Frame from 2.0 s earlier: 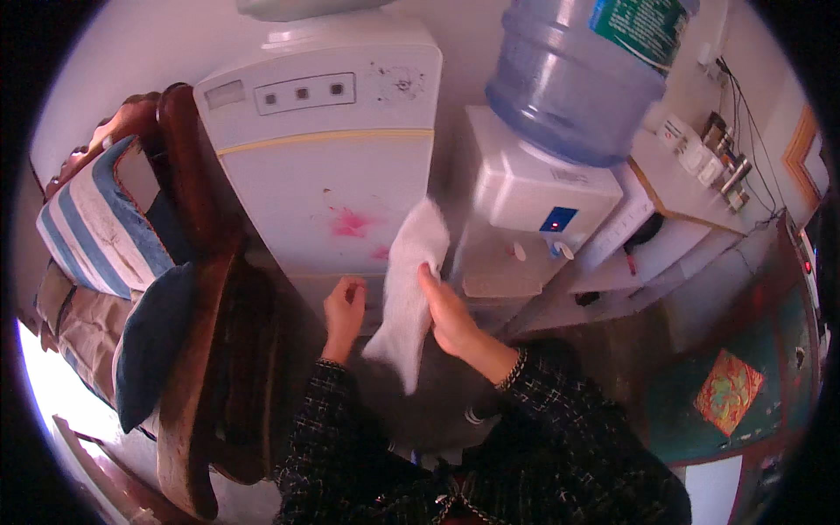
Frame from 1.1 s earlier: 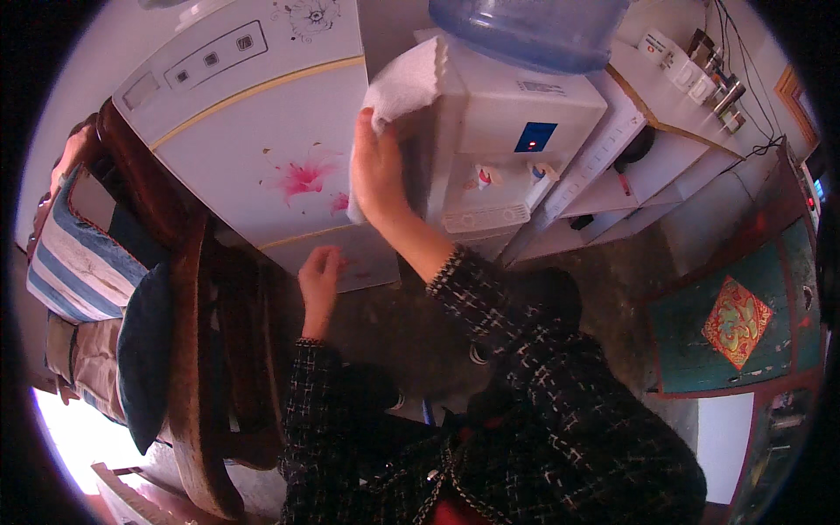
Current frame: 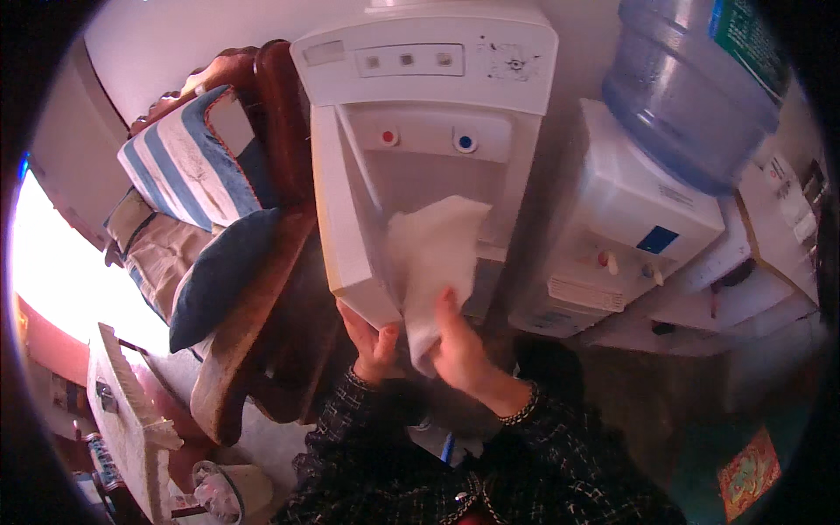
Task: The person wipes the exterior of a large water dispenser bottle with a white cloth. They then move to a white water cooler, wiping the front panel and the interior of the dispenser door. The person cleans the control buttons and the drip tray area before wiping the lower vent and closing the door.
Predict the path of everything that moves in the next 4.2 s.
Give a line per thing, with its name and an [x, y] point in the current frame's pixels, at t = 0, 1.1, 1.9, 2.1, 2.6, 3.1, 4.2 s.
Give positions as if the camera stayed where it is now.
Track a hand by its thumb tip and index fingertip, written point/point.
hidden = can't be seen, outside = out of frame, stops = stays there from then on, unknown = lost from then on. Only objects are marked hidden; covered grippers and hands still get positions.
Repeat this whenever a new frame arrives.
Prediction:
white cloth: [432, 262] [261, 144] [205, 249] [222, 222] [290, 156] [344, 237] [342, 192]
white dispenser door with pink flower: [352, 223] [339, 236] [321, 218] [311, 260] [314, 254] [329, 213] [317, 242]
left hand: [388, 330]/[345, 279] [330, 312]/[303, 284] [286, 313]/[284, 294] [287, 318]/[285, 294] [297, 312]/[292, 299] [307, 308]/[301, 298] [305, 327]/[299, 311]
right hand: [445, 292]/[409, 283] [263, 163]/[277, 150] [239, 259]/[215, 228] [250, 230]/[232, 191] [309, 169]/[318, 142] [351, 206]/[361, 188] [317, 231]/[314, 206]

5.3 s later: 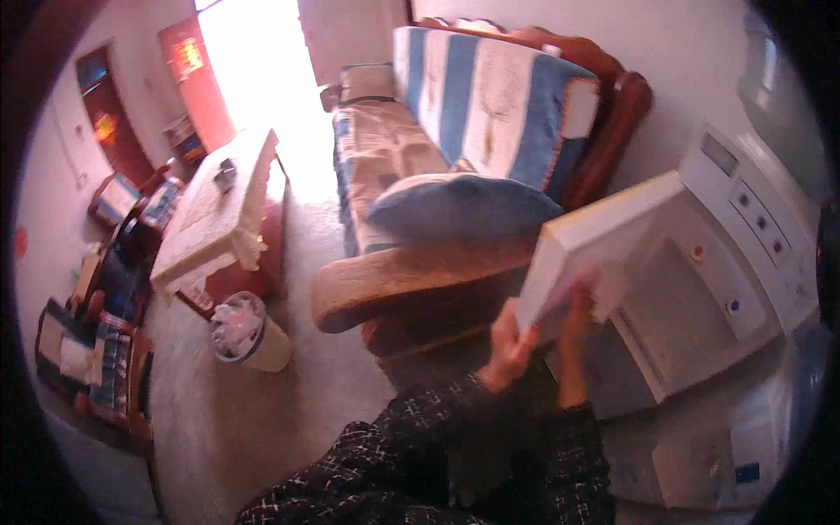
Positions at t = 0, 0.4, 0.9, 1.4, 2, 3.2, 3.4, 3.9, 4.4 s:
white cloth: [606, 289] [595, 283] [541, 320] [559, 277] [539, 338] [558, 336] [543, 353] [597, 307] [587, 320]
white dispenser door with pink flower: [597, 256] [598, 246] [582, 246] [597, 227] [583, 245] [588, 254] stops
left hand: [535, 325]/[532, 307] [537, 323]/[539, 304] [513, 300]/[523, 296] [520, 313]/[525, 287] [500, 296]/[521, 276] [543, 332]/[537, 295] [541, 330]/[536, 297] [544, 347]/[538, 308] [547, 349]/[540, 311]
right hand: [564, 302]/[570, 286] [562, 303]/[567, 279] [517, 337]/[536, 313] [529, 307]/[557, 275] [515, 340]/[533, 316] [539, 344]/[549, 323] [534, 350]/[542, 328] [581, 306]/[596, 296] [562, 320]/[576, 306]

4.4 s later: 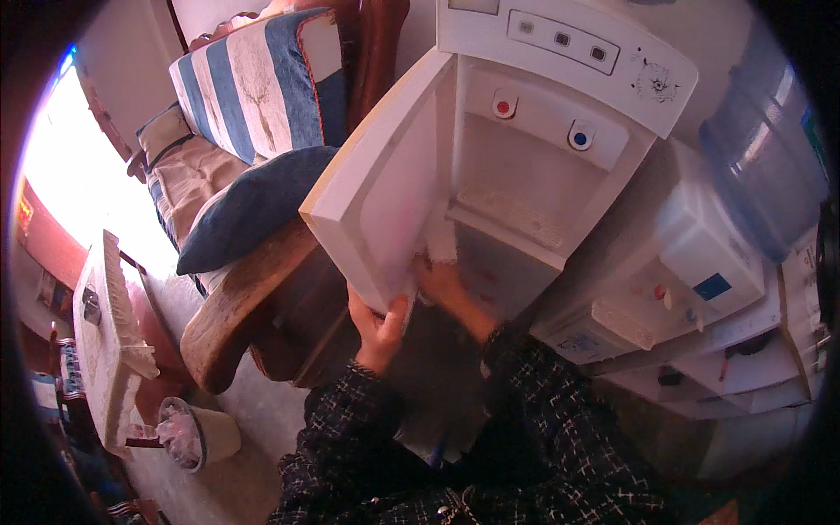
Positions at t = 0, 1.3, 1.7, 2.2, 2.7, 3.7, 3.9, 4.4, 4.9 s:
white cloth: [440, 241] [464, 189] [454, 246] [456, 243] [432, 275] [427, 281] [435, 275] [463, 258] [444, 280]
white dispenser door with pink flower: [387, 190] [412, 175] [406, 183] [400, 180] [398, 183] [402, 182] [400, 180] [412, 176] [407, 178]
left hand: [397, 298]/[371, 265] [409, 294]/[385, 262] [405, 291]/[384, 256] [403, 286]/[383, 256] [397, 289]/[378, 260] [394, 289]/[376, 260] [398, 287]/[379, 260] [415, 286]/[390, 258] [402, 288]/[382, 262]
right hand: [414, 256]/[421, 235] [438, 209]/[444, 191] [417, 275]/[419, 258] [420, 275]/[423, 256] [407, 304]/[407, 288] [399, 304]/[399, 280] [403, 299]/[404, 274] [426, 276]/[432, 260] [407, 296]/[413, 285]

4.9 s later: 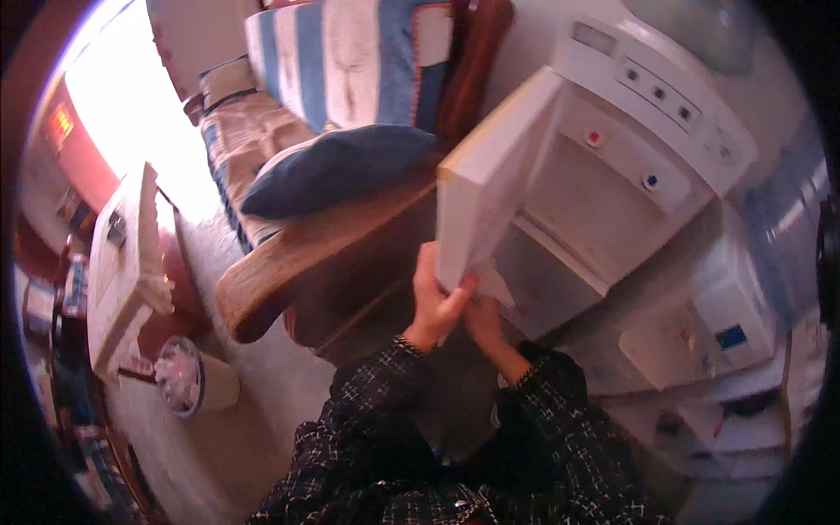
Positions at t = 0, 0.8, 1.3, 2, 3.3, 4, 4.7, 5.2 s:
white cloth: [493, 282] [435, 329] [433, 326] [485, 328] [571, 273] [591, 321] [675, 210] [641, 262]
white dispenser door with pink flower: [496, 177] [459, 182] [454, 185] [469, 184] [471, 187] [473, 179] [471, 186] [477, 188]
left hand: [469, 278]/[454, 249] [438, 274]/[428, 244] [446, 280]/[437, 253] [450, 276]/[439, 244] stops
right hand: [457, 289]/[462, 280] [441, 304]/[433, 298] [442, 315]/[430, 306] [503, 300]/[486, 298] [570, 291]/[569, 279] [605, 319]/[605, 308] [680, 220]/[694, 199] [634, 268]/[642, 251]

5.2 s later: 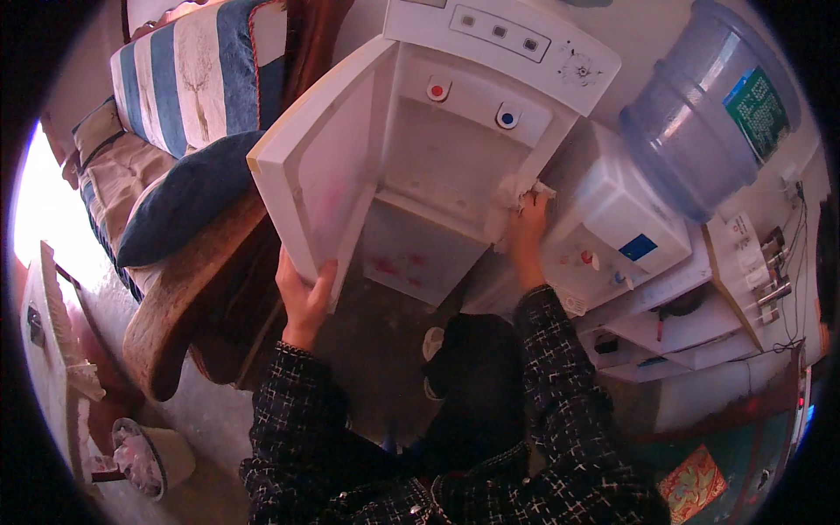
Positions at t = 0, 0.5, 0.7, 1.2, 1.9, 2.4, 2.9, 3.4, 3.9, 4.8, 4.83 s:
white cloth: [522, 199] [492, 235] [497, 242] [428, 76] [431, 69] [513, 111] [537, 179] [415, 60] [431, 82] stops
white dispenser door with pink flower: [328, 171] [331, 170] [340, 164] [340, 157] [331, 163] [326, 160] [326, 158] [336, 150] stops
right hand: [517, 207]/[520, 189] [499, 240]/[498, 222] [510, 240]/[511, 225] [435, 111]/[439, 88] [436, 92]/[439, 80] [528, 132]/[530, 118] [543, 195]/[551, 177] [417, 90]/[416, 78] [424, 112]/[419, 100] [445, 97]/[439, 85] [445, 96]/[439, 84]

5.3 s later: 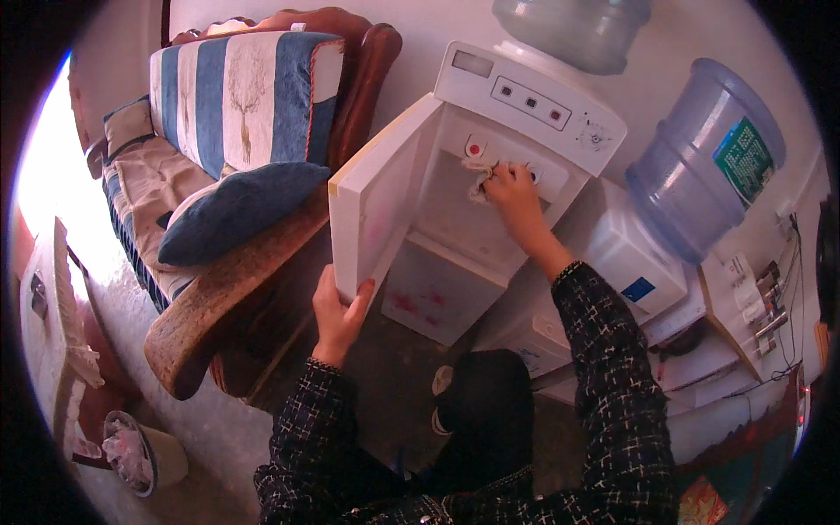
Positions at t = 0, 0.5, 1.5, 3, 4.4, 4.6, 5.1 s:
white cloth: [480, 179] [514, 158] [534, 191] [544, 222] [466, 279] [493, 286] [504, 356]
white dispenser door with pink flower: [383, 194] [376, 196] [377, 197] [381, 201] [372, 205] [402, 212] [469, 208]
left hand: [368, 281]/[354, 268] [364, 279]/[350, 267] [367, 280]/[352, 268] [374, 283]/[360, 265] [389, 301]/[367, 280] [429, 317]/[397, 277] [487, 290]/[482, 261]
right hand: [497, 193]/[491, 186] [526, 178]/[516, 162] [547, 210]/[544, 185] [550, 237]/[548, 225] [474, 291]/[474, 285] [494, 303]/[495, 291] [507, 350]/[507, 340]

